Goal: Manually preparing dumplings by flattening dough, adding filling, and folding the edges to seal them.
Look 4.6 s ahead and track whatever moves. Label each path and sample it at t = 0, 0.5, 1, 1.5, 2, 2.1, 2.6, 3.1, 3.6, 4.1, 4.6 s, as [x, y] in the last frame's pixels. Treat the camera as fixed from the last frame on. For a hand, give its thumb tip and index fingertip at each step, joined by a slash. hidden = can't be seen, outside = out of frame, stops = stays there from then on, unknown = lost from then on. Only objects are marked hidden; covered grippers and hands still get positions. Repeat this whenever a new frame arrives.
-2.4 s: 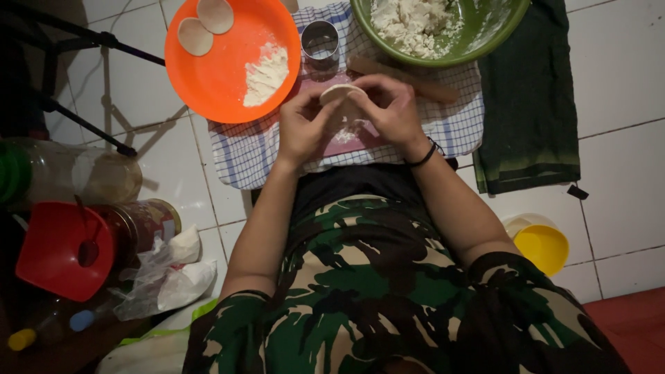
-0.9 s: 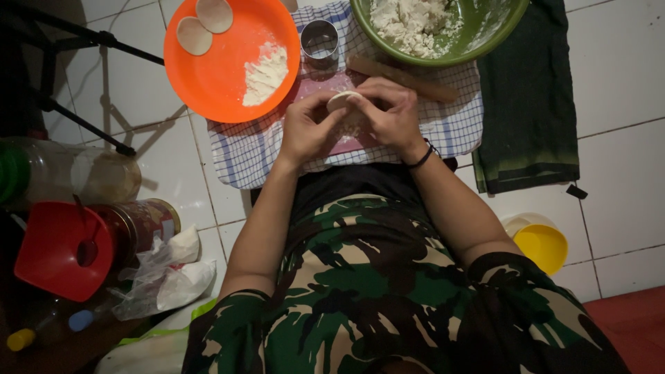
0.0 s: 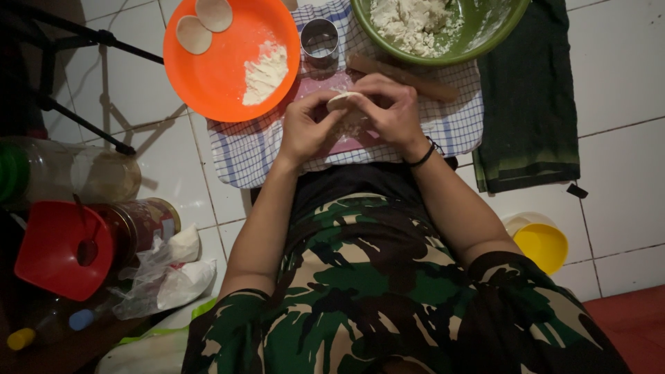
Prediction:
left hand: [347, 111]/[344, 98] [343, 102]/[338, 89] [347, 109]/[341, 83] [348, 111]/[342, 85] [350, 116]/[346, 87] [351, 114]/[347, 88] [351, 110]/[346, 91] [348, 105]/[343, 90] [347, 104]/[342, 90] [342, 97]/[338, 85] [340, 97]/[331, 74]

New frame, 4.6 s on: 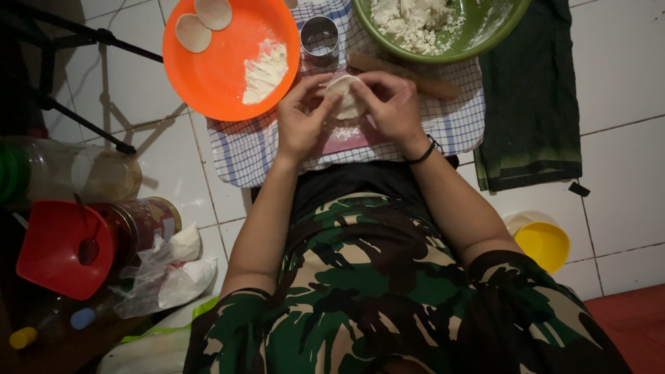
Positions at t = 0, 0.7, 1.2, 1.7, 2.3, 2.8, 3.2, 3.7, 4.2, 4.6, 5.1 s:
left hand: [340, 96]/[331, 73] [343, 99]/[333, 81] [329, 92]/[327, 81] [339, 101]/[333, 79] [336, 95]/[328, 76] [330, 94]/[322, 73] [273, 302]/[400, 224] [348, 255]/[397, 198] [416, 190]/[423, 161] [379, 105]/[385, 101] [345, 102]/[325, 64]
right hand: [350, 84]/[352, 81] [338, 104]/[341, 75] [346, 105]/[351, 55] [342, 105]/[347, 61] [345, 104]/[346, 64] [346, 103]/[349, 62] [340, 117]/[346, 69] [348, 102]/[351, 62] [349, 104]/[351, 64] [353, 110]/[348, 73] [350, 103]/[353, 60]

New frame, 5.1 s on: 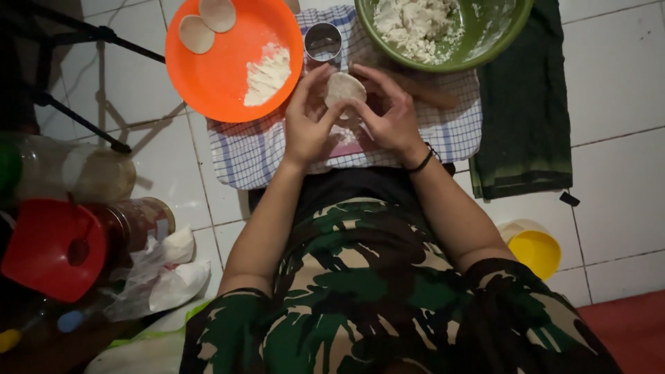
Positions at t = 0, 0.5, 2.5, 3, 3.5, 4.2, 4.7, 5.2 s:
left hand: [346, 107]/[327, 69] [342, 103]/[337, 89] [442, 127]/[456, 115] unknown
right hand: [351, 108]/[355, 67] [349, 109]/[355, 68] [361, 110]/[370, 67] [358, 108]/[367, 64] [352, 109]/[363, 65] [354, 111]/[359, 66] [347, 111]/[351, 79] [355, 111]/[360, 77]

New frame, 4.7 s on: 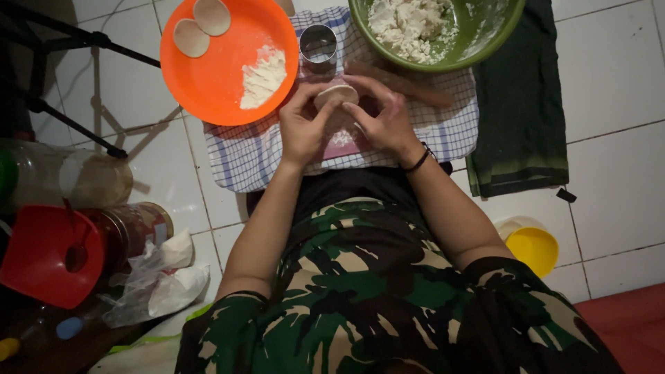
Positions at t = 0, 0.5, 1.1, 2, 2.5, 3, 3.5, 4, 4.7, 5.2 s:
round dough disc: [337, 100] [341, 100] [338, 91] [332, 122] [334, 117] hidden hidden hidden hidden hidden
left hand: [345, 101]/[333, 83] [331, 98]/[332, 91] [298, 87]/[313, 72] [305, 86]/[319, 73] [305, 83]/[323, 77] [306, 83]/[325, 78] [307, 82]/[324, 74] [238, 99]/[235, 89] [240, 99]/[238, 91] [257, 101]/[252, 92]
right hand: [338, 107]/[341, 75] [346, 107]/[350, 73] [355, 102]/[348, 91] [327, 148]/[321, 111] [335, 145]/[320, 124] [330, 148]/[323, 117] [326, 151]/[322, 111] [295, 130]/[281, 94] [270, 119]/[260, 86] [302, 114]/[288, 86]

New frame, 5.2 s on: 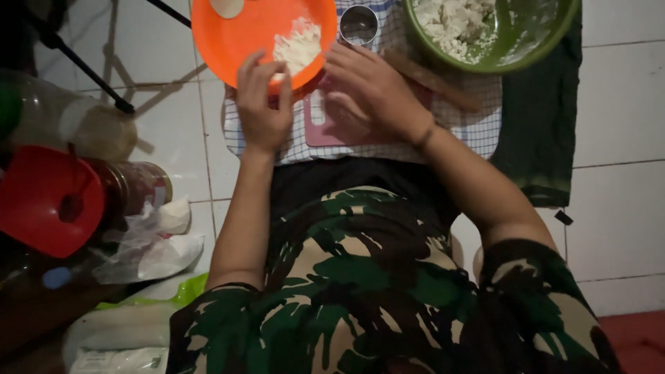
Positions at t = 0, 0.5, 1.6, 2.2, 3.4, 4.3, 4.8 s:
round dough disc: hidden [364, 106] [374, 111] [379, 113] stops
wooden rolling pin: [431, 80] [431, 80] [431, 80] [428, 90] [366, 121] [367, 122] [369, 114]
left hand: [289, 79]/[286, 68] [310, 86]/[307, 75] [315, 88]/[312, 81] [310, 92]/[311, 83] [356, 129]/[360, 111] [360, 133]/[362, 107] [360, 122]/[362, 97]
right hand: [330, 100]/[322, 69] [364, 157]/[355, 112] [365, 156]/[363, 126] [470, 79]/[476, 67] [371, 126]/[370, 105] [380, 135]/[381, 107] [383, 124]/[386, 93]

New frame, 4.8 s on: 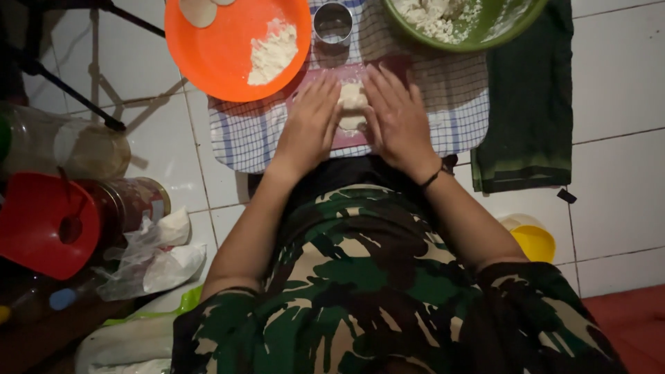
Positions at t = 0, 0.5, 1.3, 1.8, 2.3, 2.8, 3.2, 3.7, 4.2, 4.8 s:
wooden rolling pin: [352, 102] [356, 120] [355, 115] [356, 105] [351, 83] [353, 94] [352, 83] [353, 93] [355, 97] [358, 109]
left hand: [341, 111]/[340, 85] [341, 145]/[343, 116] [343, 132]/[344, 103] [348, 132]/[347, 101] [351, 102]/[345, 67] [349, 122]/[348, 94] [348, 100]/[345, 72] [347, 117]/[343, 88] [346, 132]/[347, 103] [346, 134]/[350, 103]
right hand: [365, 110]/[364, 78] [368, 147]/[367, 114] [362, 136]/[368, 100] [356, 137]/[362, 97] [350, 100]/[355, 60] [353, 129]/[359, 90] [353, 103]/[356, 67] [358, 121]/[360, 84] [362, 136]/[361, 99] [363, 138]/[364, 104]

